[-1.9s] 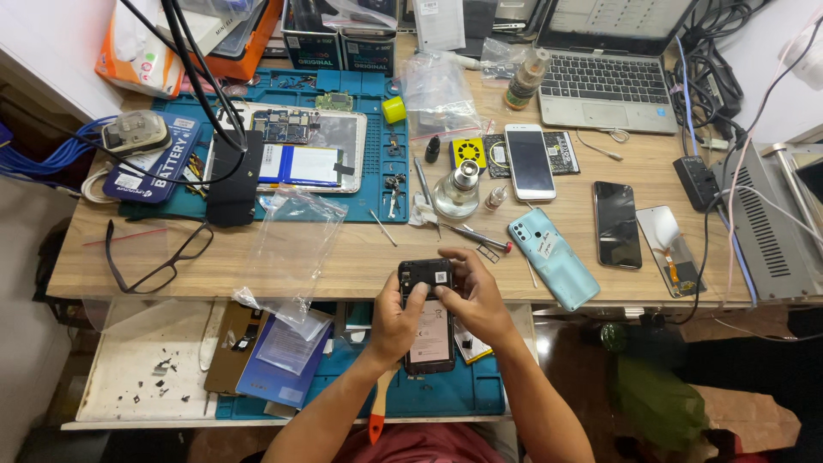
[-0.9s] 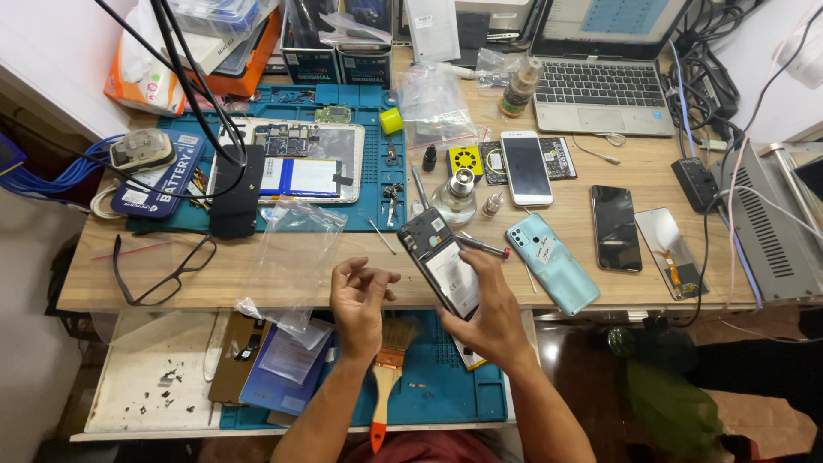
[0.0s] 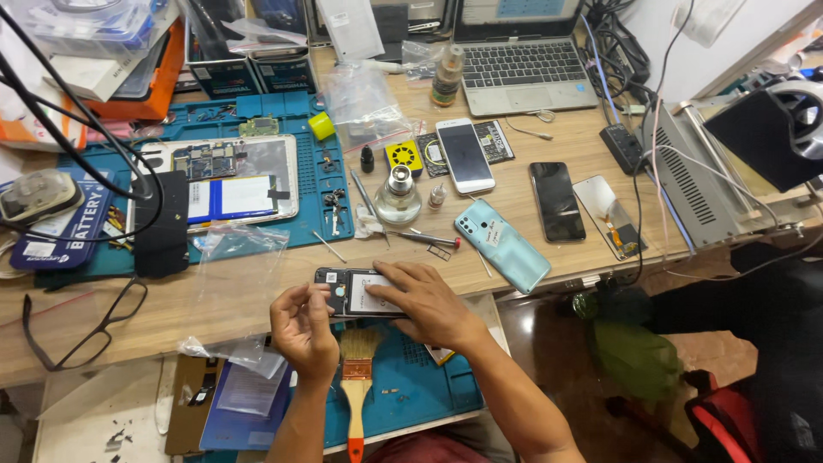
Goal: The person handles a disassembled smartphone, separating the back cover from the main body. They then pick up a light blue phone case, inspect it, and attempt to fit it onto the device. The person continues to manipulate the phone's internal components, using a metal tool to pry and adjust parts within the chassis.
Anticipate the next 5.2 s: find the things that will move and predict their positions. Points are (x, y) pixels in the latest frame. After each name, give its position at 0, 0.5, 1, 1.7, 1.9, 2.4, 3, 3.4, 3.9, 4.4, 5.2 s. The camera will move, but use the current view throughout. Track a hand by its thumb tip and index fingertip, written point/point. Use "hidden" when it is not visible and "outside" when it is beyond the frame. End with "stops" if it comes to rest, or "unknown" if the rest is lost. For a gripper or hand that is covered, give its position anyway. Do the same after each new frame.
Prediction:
light blue phone back cover with dark inside: (502, 246) (502, 246) (506, 247) (384, 312) (376, 312) (376, 312) (390, 332) (406, 328) (409, 332) (395, 328) (394, 325)
left hand: (316, 299)/(308, 289) (325, 301)/(319, 290) (331, 306)/(330, 296) (358, 320)/(340, 298) (354, 315)/(337, 311) (354, 315)/(342, 316) (350, 310)/(350, 309) (352, 319)/(356, 306) (366, 316)/(366, 312) (378, 325)/(375, 327) (389, 326)/(382, 324)
right hand: (394, 326)/(368, 289) (411, 329)/(403, 277) (543, 281)/(531, 260) (444, 307)/(428, 296) (440, 303)/(419, 296) (437, 304)/(418, 297) (434, 308)/(418, 292) (442, 293)/(424, 288) (449, 295)/(435, 289) (408, 312)/(406, 306) (415, 310)/(408, 314)

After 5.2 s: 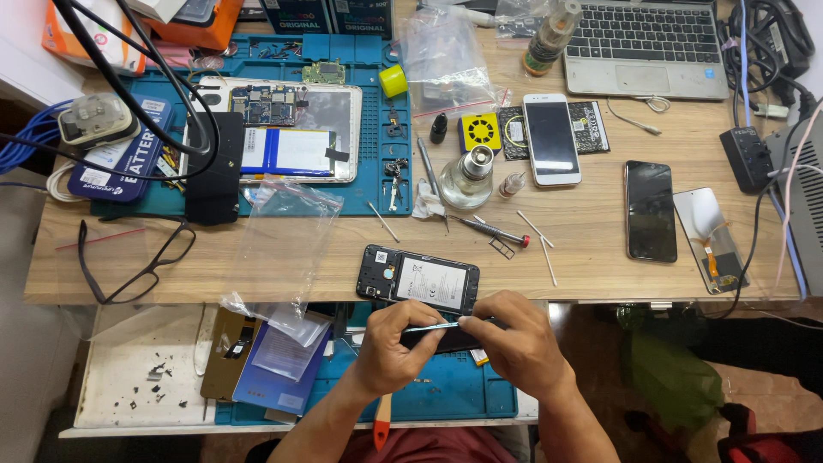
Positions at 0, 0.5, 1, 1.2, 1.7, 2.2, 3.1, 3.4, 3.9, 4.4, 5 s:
light blue phone back cover with dark inside: (450, 333) (453, 334) (451, 332) (453, 333) (467, 351) (467, 355) (470, 360) (470, 362) (471, 353) stops
left hand: (442, 330)/(435, 327) (448, 335)/(439, 335) (447, 334)/(440, 337) (446, 329)/(438, 329) (428, 335)/(452, 317) (428, 336)/(452, 319) (430, 336)/(453, 320) (433, 337)/(457, 321) (425, 334)/(452, 317) (424, 329)/(447, 310) (429, 328)/(453, 314)
right hand: (476, 320)/(466, 322) (470, 325)/(471, 332) (476, 318)/(471, 332) (473, 318)/(471, 326) (479, 316)/(481, 319) (474, 325)/(463, 329) (463, 332)/(464, 335) (461, 332)/(465, 335) (468, 323)/(466, 324) stops

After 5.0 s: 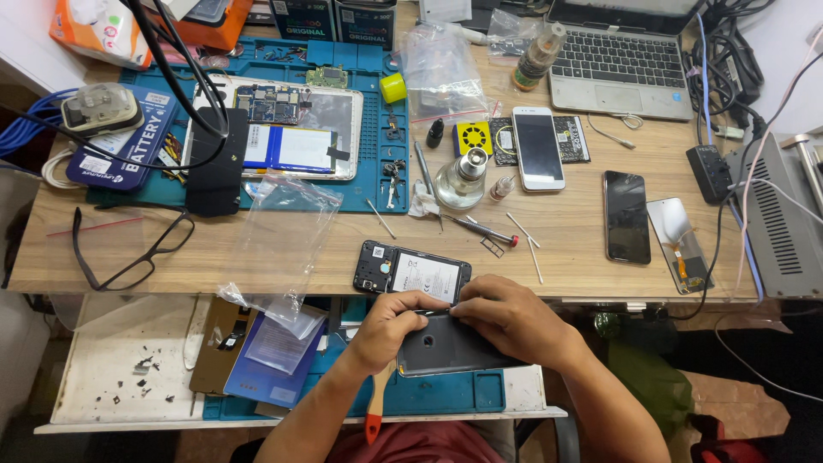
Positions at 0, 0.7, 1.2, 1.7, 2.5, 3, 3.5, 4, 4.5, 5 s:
light blue phone back cover with dark inside: (459, 342) (454, 328) (434, 280) (363, 234) (360, 232) (368, 235) (462, 289) (465, 302) (459, 322) (456, 324)
slim metal pry tool: (424, 174) (424, 174) (424, 174) (424, 174) (423, 172) (458, 202) (582, 290) (545, 280) (535, 285) (530, 292)
left hand: (425, 318)/(447, 305) (414, 309)/(427, 298) (391, 281)/(404, 261) (331, 257)/(331, 234) (329, 256)/(328, 231) (334, 259)/(335, 231) (419, 276)/(437, 257) (426, 290)/(445, 277) (424, 299)/(439, 294) (427, 299)/(437, 295)
right hand: (466, 318)/(454, 315) (461, 297)/(454, 291) (556, 232)/(555, 227) (457, 240)/(458, 234) (430, 217)/(434, 209) (469, 247)/(473, 231) (524, 277)/(536, 268) (495, 283)/(498, 275) (489, 302)/(491, 288) (482, 307)/(481, 292)

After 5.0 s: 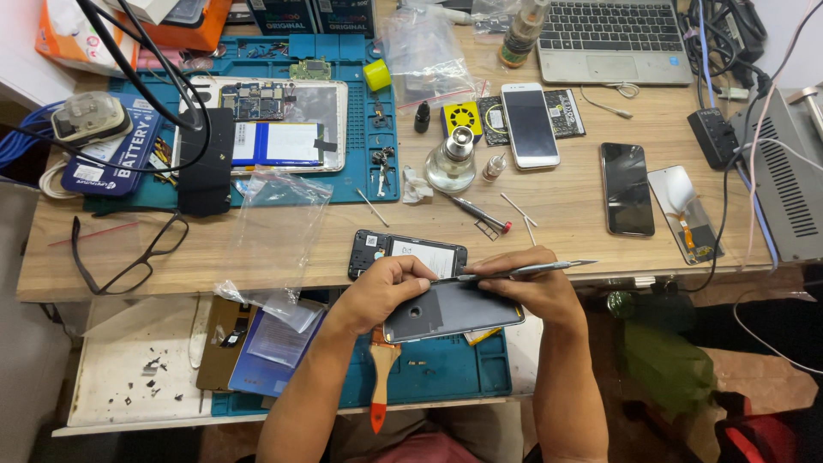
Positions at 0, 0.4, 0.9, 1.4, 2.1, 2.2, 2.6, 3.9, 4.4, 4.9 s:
slim metal pry tool: (526, 270) (517, 274) (520, 273) (517, 269) (517, 273) (516, 273) (518, 270) (507, 275) (509, 274) (506, 281)
right hand: (478, 289)/(476, 274) (477, 291)/(473, 278) (476, 291)/(473, 276) (475, 291)/(470, 275) (473, 293)/(467, 277) (473, 294)/(468, 278) (476, 291)/(469, 275) (466, 296)/(460, 280) stops

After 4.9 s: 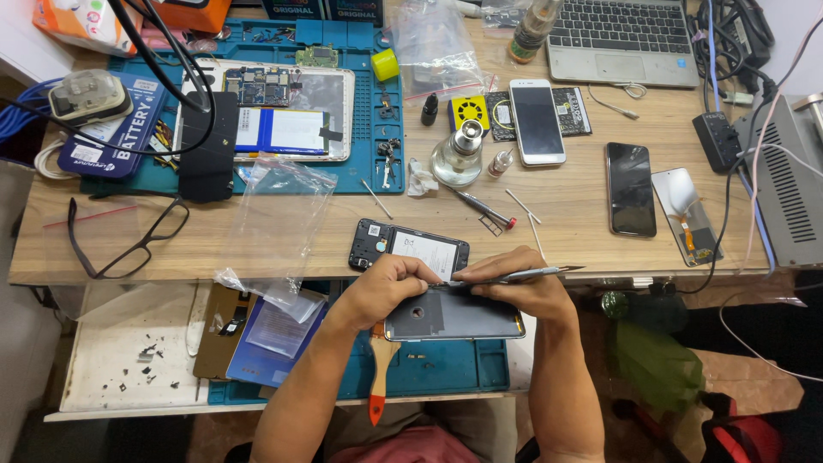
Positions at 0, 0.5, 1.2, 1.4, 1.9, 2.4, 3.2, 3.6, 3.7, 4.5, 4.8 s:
light blue phone back cover with dark inside: (455, 313) (455, 312) (455, 313) (455, 313) (455, 307) (450, 304) (449, 304) (449, 304) (452, 302) (419, 245) (400, 238)
slim metal pry tool: (514, 277) (514, 273) (516, 276) (516, 277) (507, 285) (478, 295) (464, 290) (471, 281) (481, 279) (571, 254) (547, 259)
tiny phone side-button piece: hidden hidden hidden hidden hidden hidden hidden hidden hidden (533, 237) (507, 246)
left hand: (424, 284)/(439, 282) (417, 280)/(438, 278) (415, 282)/(436, 280) (416, 282)/(437, 280) (424, 280)/(441, 272) (428, 284)/(444, 259) (431, 286)/(438, 241) (428, 289)/(437, 240) (425, 287)/(438, 242) (379, 248)/(391, 236) (367, 232)/(378, 219)
right hand: (470, 293)/(463, 280) (471, 292)/(465, 276) (472, 293)/(466, 278) (472, 294)/(466, 281) (470, 291)/(468, 277) (457, 278)/(451, 281) (448, 274)/(444, 275) (458, 275)/(453, 268) (465, 272)/(460, 266) (538, 238)/(554, 223) (513, 248)/(526, 230)

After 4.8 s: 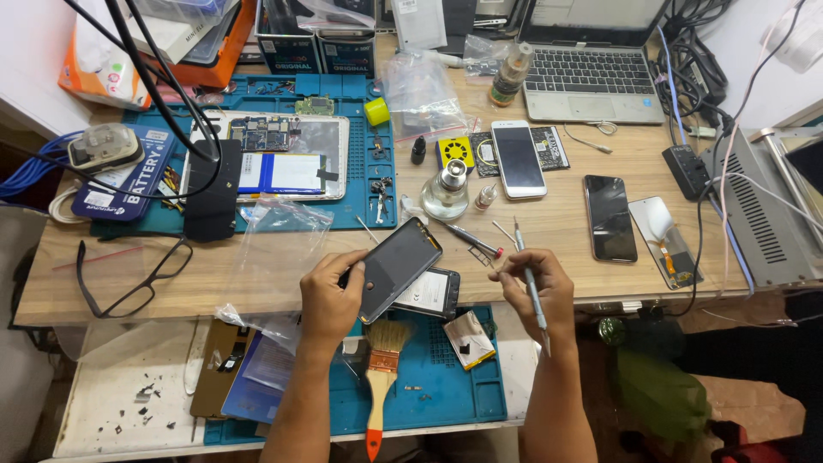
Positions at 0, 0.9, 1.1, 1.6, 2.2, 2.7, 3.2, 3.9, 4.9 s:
slim metal pry tool: (531, 286) (473, 304) (477, 303) (475, 309) (478, 314) (484, 316) (485, 320) (477, 328) (487, 350)
tiny phone side-button piece: (494, 274) (445, 300) (443, 301) (438, 303) (441, 305) (447, 305) (447, 305) (441, 309) (423, 303)
left hand: (360, 265)/(371, 252) (438, 302)/(443, 289) (433, 300)/(438, 299) (430, 299)/(434, 297) (436, 302)/(438, 298) (429, 304)/(427, 279) (431, 305)/(419, 273) (434, 308)/(436, 305) (415, 297)/(422, 300)
right hand: (499, 276)/(511, 258) (448, 305)/(451, 289) (449, 307)/(453, 289) (442, 308)/(452, 298) (445, 307)/(453, 299) (449, 308)/(462, 301) (447, 307)/(463, 302) (442, 317)/(458, 313) (449, 329)/(451, 321)

